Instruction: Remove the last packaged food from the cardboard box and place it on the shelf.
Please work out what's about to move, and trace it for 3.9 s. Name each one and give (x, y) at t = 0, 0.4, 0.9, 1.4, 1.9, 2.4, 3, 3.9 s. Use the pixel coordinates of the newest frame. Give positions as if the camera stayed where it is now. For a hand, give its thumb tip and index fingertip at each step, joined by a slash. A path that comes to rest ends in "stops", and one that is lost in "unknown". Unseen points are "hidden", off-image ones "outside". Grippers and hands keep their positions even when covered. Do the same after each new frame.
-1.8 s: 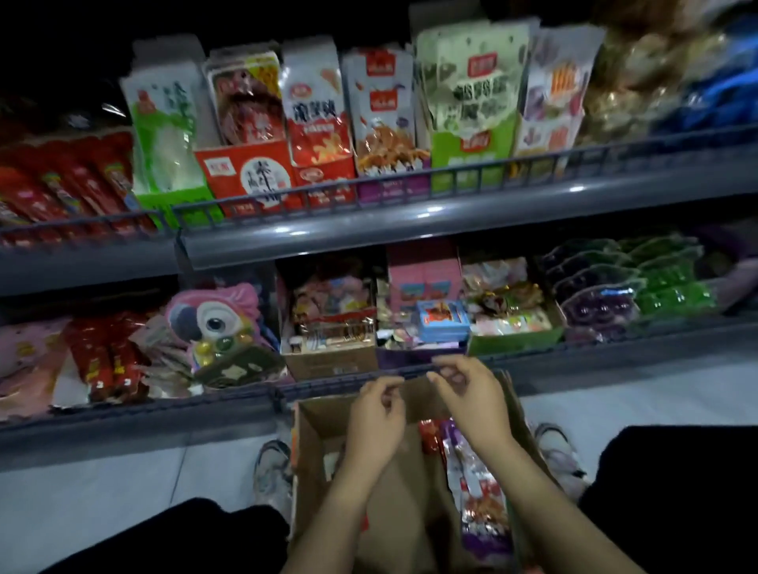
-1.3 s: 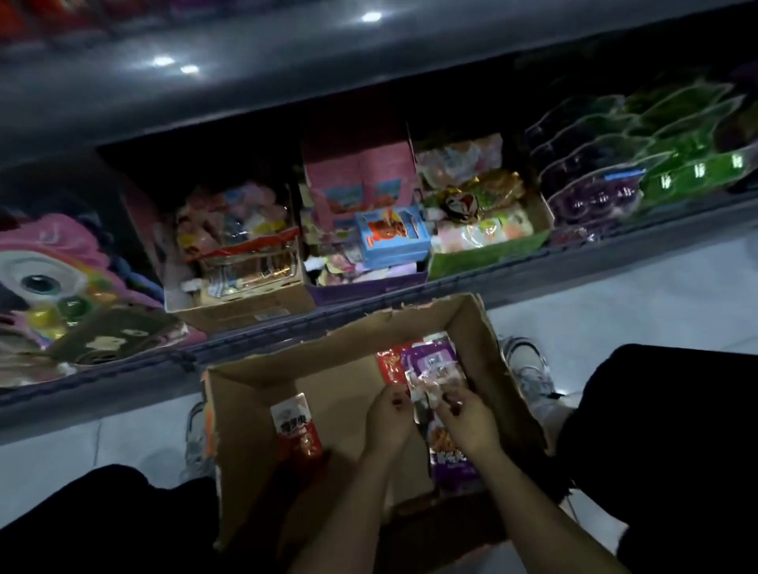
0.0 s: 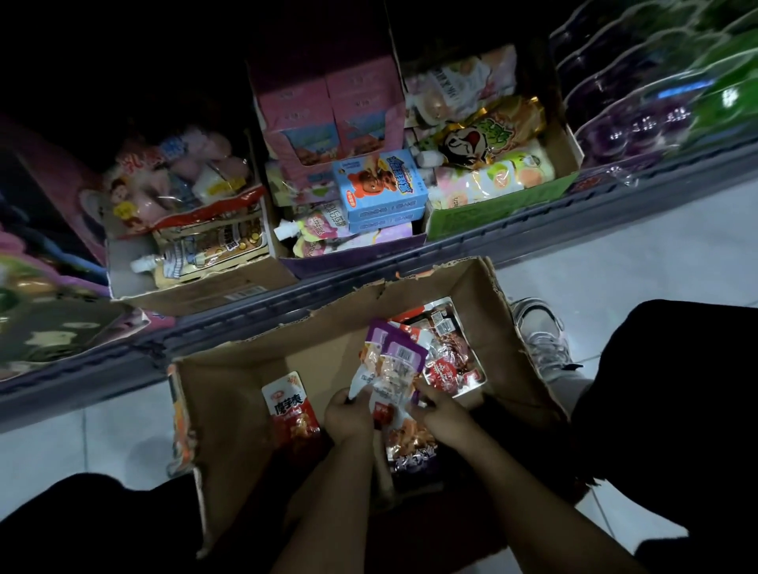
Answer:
purple and white squid snack pouch: (397, 376) (385, 368) (358, 328) (334, 341) (259, 187) outside hidden outside
purple and white squid snack pouch: (372, 361) (348, 369) (249, 431) outside outside hidden hidden hidden
left hand: (372, 385)/(370, 395) (365, 382)/(353, 393) (315, 383)/(269, 345) (244, 428)/(280, 408) unknown
right hand: (403, 403)/(403, 377) (386, 432)/(389, 384) (363, 459)/(375, 364) (334, 484)/(363, 479) unknown

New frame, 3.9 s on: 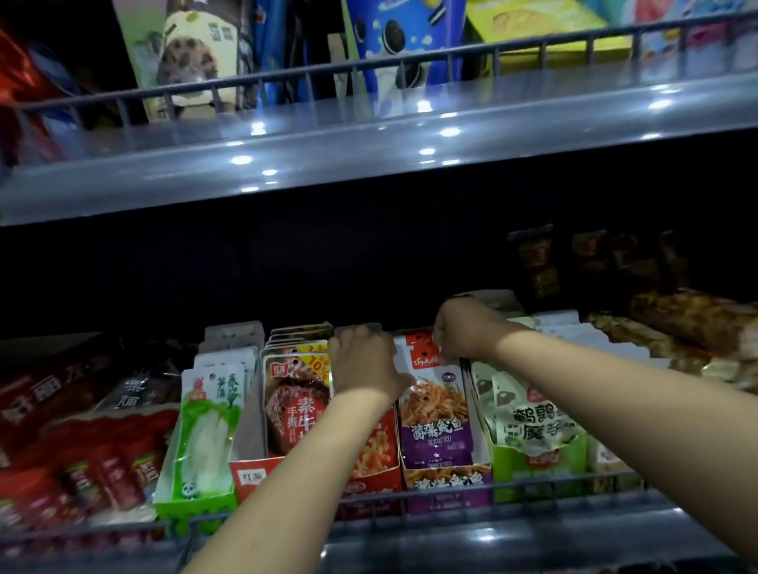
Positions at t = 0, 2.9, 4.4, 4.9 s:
purple and white squid snack pouch: (431, 400) hidden (476, 409) (476, 409)
purple and white squid snack pouch: hidden outside (468, 528) (427, 419)
left hand: (414, 368)/(392, 347) outside (449, 499)/(440, 466) (431, 379)/(418, 364)
right hand: (443, 352)/(439, 346) outside (530, 480)/(532, 513) (522, 455)/(512, 416)

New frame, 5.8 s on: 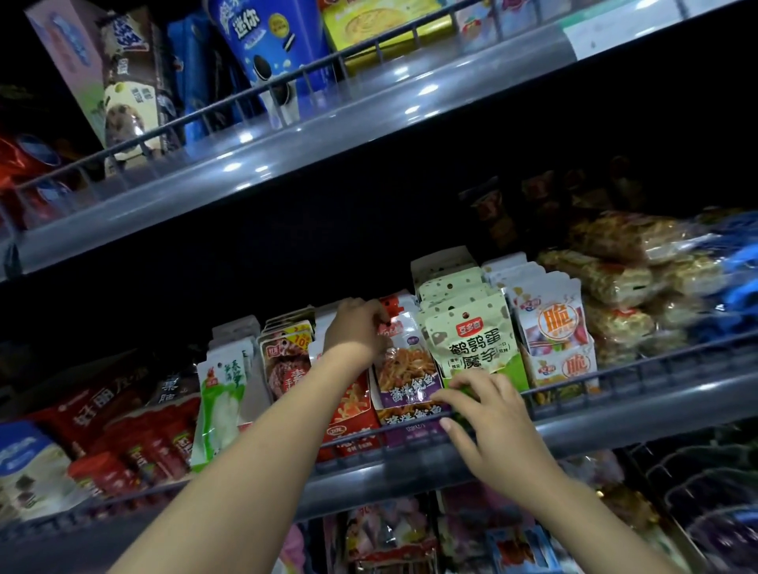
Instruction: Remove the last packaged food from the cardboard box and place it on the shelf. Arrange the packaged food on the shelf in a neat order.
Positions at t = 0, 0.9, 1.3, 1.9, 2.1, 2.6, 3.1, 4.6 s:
purple and white squid snack pouch: outside outside outside outside outside outside outside (393, 336)
left hand: (388, 338)/(385, 314) (409, 423)/(409, 406) outside outside outside outside outside (387, 324)/(377, 325)
right hand: (443, 416)/(433, 401) (446, 457)/(442, 431) outside outside outside outside outside (412, 403)/(409, 374)

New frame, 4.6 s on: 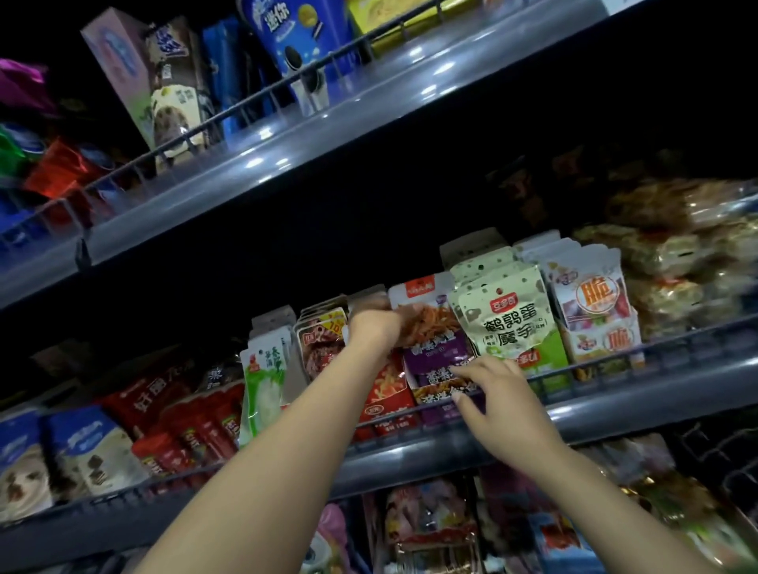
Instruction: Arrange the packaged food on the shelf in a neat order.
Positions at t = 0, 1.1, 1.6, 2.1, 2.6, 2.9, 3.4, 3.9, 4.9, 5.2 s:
purple and white squid snack pouch: (426, 317) (441, 367) (437, 372) (437, 372) (437, 372) (437, 372) (437, 372) (437, 372) (437, 372) hidden
purple and white squid snack pouch: outside outside outside outside outside outside outside outside (414, 317) (434, 348)
left hand: (420, 305)/(410, 307) (419, 325)/(408, 299) (511, 572)/(511, 548) outside outside outside outside outside (453, 441)/(425, 380) (447, 442)/(424, 381)
right hand: (449, 380)/(444, 353) (466, 411)/(454, 364) outside/(550, 571) outside outside outside outside outside (403, 289)/(405, 269) (428, 327)/(434, 308)

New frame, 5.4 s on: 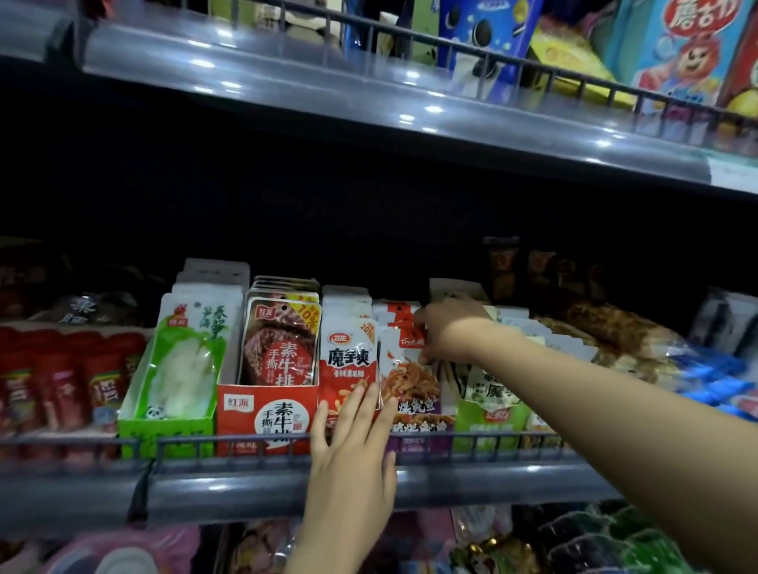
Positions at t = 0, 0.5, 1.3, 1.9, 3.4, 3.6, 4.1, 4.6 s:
purple and white squid snack pouch: (411, 376) (411, 392) stops
red and white konjac snack packet: outside outside outside outside outside outside outside (369, 512)
left hand: (394, 478)/(396, 407) (393, 480)/(390, 403) outside outside outside outside outside/(361, 548) (352, 510)/(348, 495)
right hand: (413, 352)/(416, 324) (418, 332)/(411, 307) outside outside outside outside outside (394, 521)/(403, 476)

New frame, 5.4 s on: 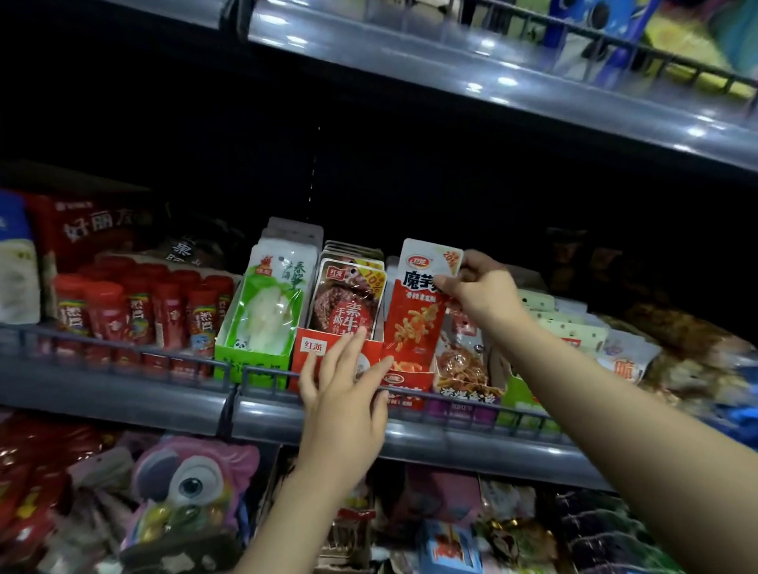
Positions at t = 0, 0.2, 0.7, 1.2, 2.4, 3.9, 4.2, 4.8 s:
red and white konjac snack packet: (418, 308) (411, 321) (410, 337) (414, 337) (414, 337) (414, 337) (414, 337) hidden
red and white konjac snack packet: outside outside outside outside outside (448, 567) (462, 480) (426, 308)
left hand: (387, 391)/(396, 355) (387, 402)/(398, 360) (384, 399)/(398, 353) (402, 521)/(410, 490) outside (444, 561)/(437, 571) (449, 471)/(447, 481) (410, 404)/(404, 340)
right hand: (435, 273)/(439, 266) (419, 297)/(425, 286) (420, 330)/(435, 320) (433, 505)/(439, 493) outside (466, 541)/(470, 560) (469, 436)/(460, 427) (433, 279)/(434, 278)

